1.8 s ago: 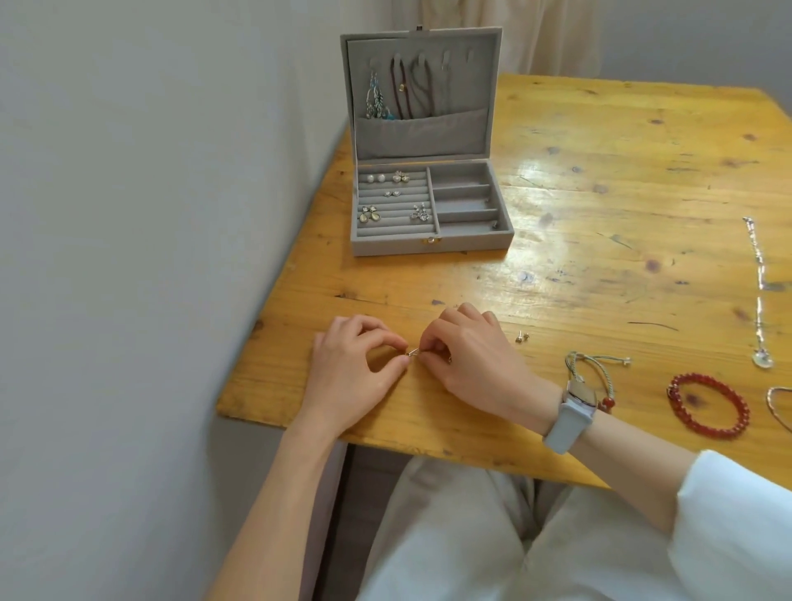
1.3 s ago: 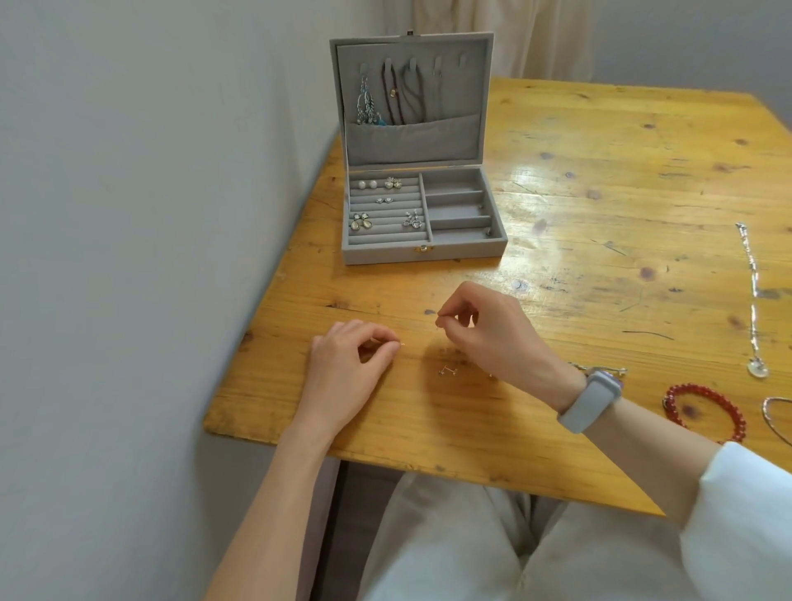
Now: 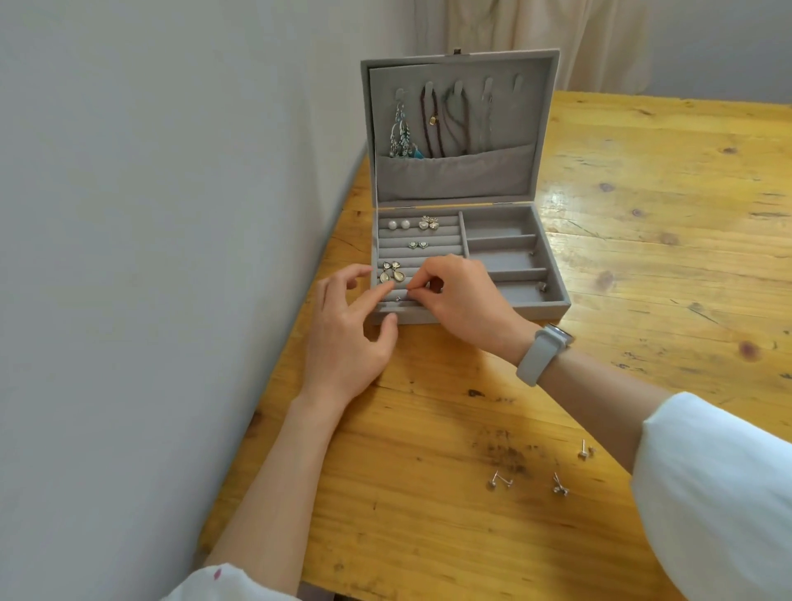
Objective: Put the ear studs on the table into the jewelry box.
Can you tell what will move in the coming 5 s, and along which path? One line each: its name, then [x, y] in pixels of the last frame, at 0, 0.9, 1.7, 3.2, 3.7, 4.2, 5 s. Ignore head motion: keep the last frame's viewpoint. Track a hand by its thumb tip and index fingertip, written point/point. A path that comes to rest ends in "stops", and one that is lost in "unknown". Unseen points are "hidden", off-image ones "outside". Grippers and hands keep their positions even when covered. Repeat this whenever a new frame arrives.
shiny round ear stud: [583, 451] [583, 451] [583, 451] [441, 282] [428, 283] [418, 286] [418, 286]
shiny round ear stud: [589, 451] [589, 451] [590, 448] [502, 290] [464, 272] [431, 277] [426, 286]
left hand: [394, 312]/[391, 284] [390, 319]/[392, 292] [586, 437]/[588, 429] [433, 279]/[442, 278] [427, 281]/[430, 275] [398, 289]/[413, 266] [404, 295]/[409, 284]
right hand: [409, 285]/[408, 291] [442, 298]/[412, 286] [583, 446]/[584, 427] [507, 290]/[498, 291] [466, 267]/[461, 267] [434, 272]/[430, 275] [449, 282]/[428, 281]

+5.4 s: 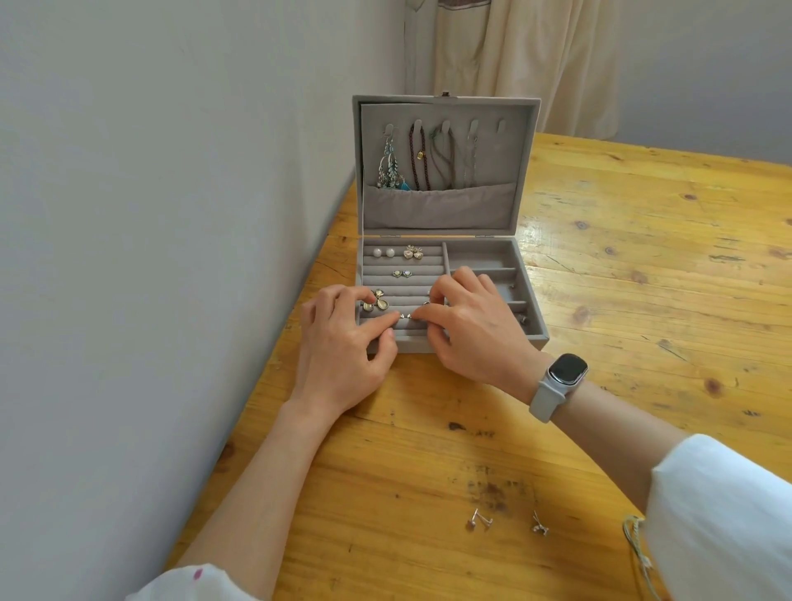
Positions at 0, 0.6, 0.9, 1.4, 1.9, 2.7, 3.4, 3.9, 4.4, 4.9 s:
silver ear stud with long post: [473, 518] [473, 518] [473, 519] [424, 403] [407, 320] [402, 326] stops
silver ear stud with long post: [486, 520] [486, 520] [485, 513] [486, 410] [460, 332] [455, 320] [409, 324] stops
left hand: [388, 325]/[393, 314] [463, 497]/[462, 476] [484, 531]/[476, 509] [424, 406]/[432, 398] [400, 317]/[404, 312] [400, 335]/[397, 317] [396, 339]/[397, 321] [400, 341]/[398, 323] [399, 345]/[400, 327] [454, 412]/[456, 387]
right hand: [428, 317]/[418, 322] [493, 513]/[487, 498] [480, 513]/[483, 501] [486, 403]/[487, 402] [460, 322]/[463, 322] [456, 312]/[454, 310] [412, 316]/[408, 317] [438, 317]/[416, 315] [435, 332]/[411, 326] [518, 428]/[507, 427]

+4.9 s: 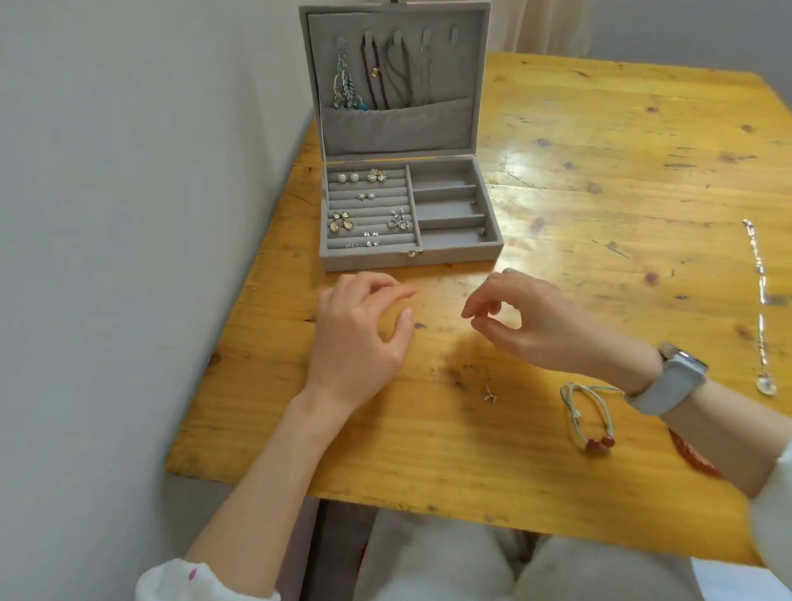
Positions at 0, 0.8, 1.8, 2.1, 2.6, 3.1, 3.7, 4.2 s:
small crystal ear stud: [488, 397] [499, 395] [389, 225] [389, 230] [403, 240] [392, 244] stops
small crystal ear stud: [494, 399] [521, 347] [454, 257] [453, 258] [455, 253] [421, 232] [401, 241] [401, 241]
left hand: [411, 306]/[415, 288] [507, 396]/[497, 393] [387, 223]/[389, 218] [390, 229]/[395, 226] [409, 227]/[398, 231] [388, 241]/[388, 229] [387, 252]/[388, 243] [385, 258]/[385, 243]
right hand: [471, 319]/[462, 319] [526, 344]/[518, 346] [460, 251]/[454, 252] [456, 255]/[450, 258] [458, 250]/[451, 252] [423, 231]/[419, 225] [405, 233]/[396, 236] [419, 237]/[401, 234]

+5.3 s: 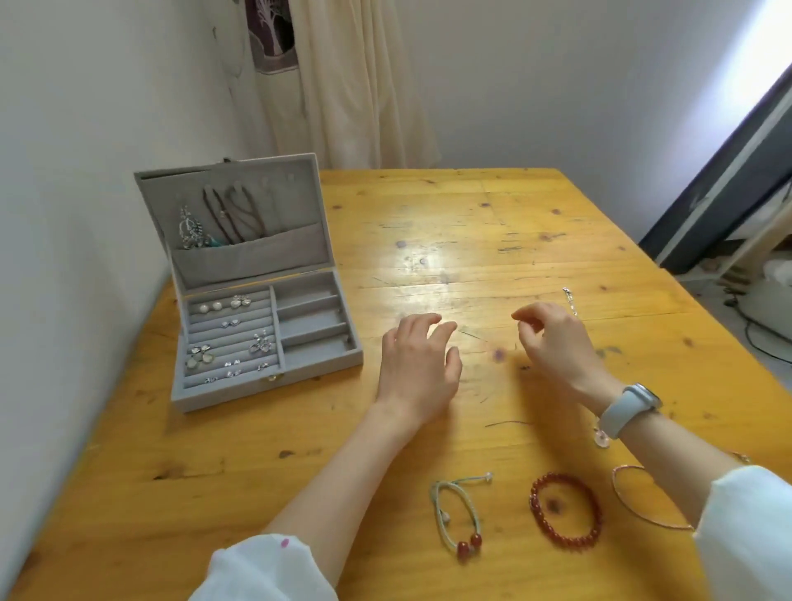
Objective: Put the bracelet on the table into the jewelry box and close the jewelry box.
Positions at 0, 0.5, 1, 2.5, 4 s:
silver pendant necklace: [574, 312] [586, 368] [579, 335] [491, 338] [491, 338]
cream cord bracelet with red beads: [457, 515] [457, 515] [457, 515] [457, 515] [308, 293]
left hand: [453, 343]/[452, 321] [477, 354]/[471, 321] [479, 355]/[471, 323] [407, 401]/[407, 369] [289, 279]/[283, 273]
right hand: [524, 325]/[512, 319] [584, 326]/[582, 345] [570, 277]/[561, 269] [437, 488]/[441, 463] [324, 271]/[324, 271]

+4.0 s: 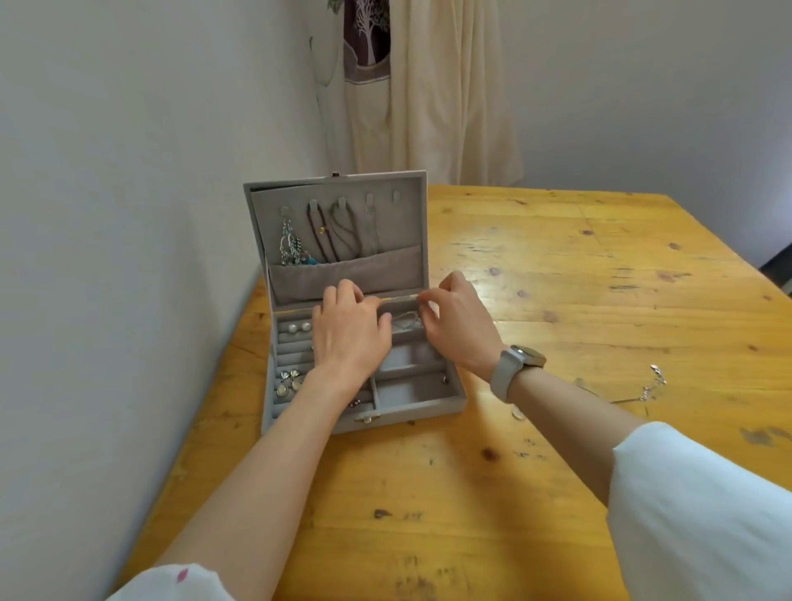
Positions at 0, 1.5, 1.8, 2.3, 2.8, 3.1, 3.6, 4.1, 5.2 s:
red bead bracelet: hidden [526, 417] [437, 336] [400, 313] [401, 318] stops
thin silver chain bracelet: hidden hidden hidden hidden hidden hidden hidden outside [423, 381]
left hand: [385, 306]/[376, 296] [516, 423]/[512, 387] [420, 335]/[408, 329] [378, 316]/[369, 315] [389, 322]/[377, 302] [495, 380]/[487, 345] [760, 551]/[733, 482] [754, 551]/[732, 488] [394, 366]/[398, 361]
right hand: [422, 300]/[420, 298] [537, 391]/[522, 391] [475, 322]/[466, 320] [424, 308]/[421, 308] [429, 313]/[423, 301] [544, 349]/[526, 331] outside outside [449, 365]/[441, 362]

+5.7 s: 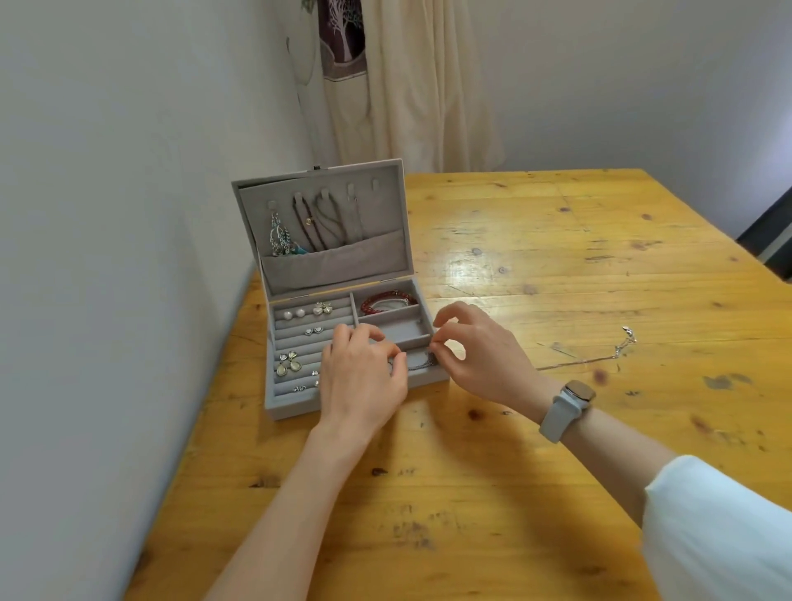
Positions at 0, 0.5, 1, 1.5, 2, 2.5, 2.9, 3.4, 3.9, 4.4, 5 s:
silver pendant necklace: [569, 364] [569, 364] [634, 342] [736, 330] [716, 281] [675, 258] stops
silver bracelet with charm: [789, 556] [789, 556] [789, 556] [789, 556] [789, 556] [789, 556] [789, 556] [789, 556] [770, 445] [745, 312] [727, 289]
left hand: [399, 343]/[396, 341] [527, 391]/[523, 371] [604, 354]/[593, 311] [751, 250]/[770, 256] [649, 221]/[660, 217] [602, 244]/[603, 243] [599, 257]/[593, 242] [701, 414]/[678, 378] [717, 415]/[700, 389] [753, 342]/[741, 306] [738, 307]/[716, 275]
right hand: [431, 339]/[432, 341] [582, 339]/[560, 331] [661, 319]/[660, 326] [723, 347]/[696, 305] [740, 327]/[720, 324] [756, 262]/[749, 265] [763, 262]/[765, 246] [781, 453]/[769, 441] [788, 420]/[786, 419] [778, 296]/[759, 293] [771, 299]/[746, 286]

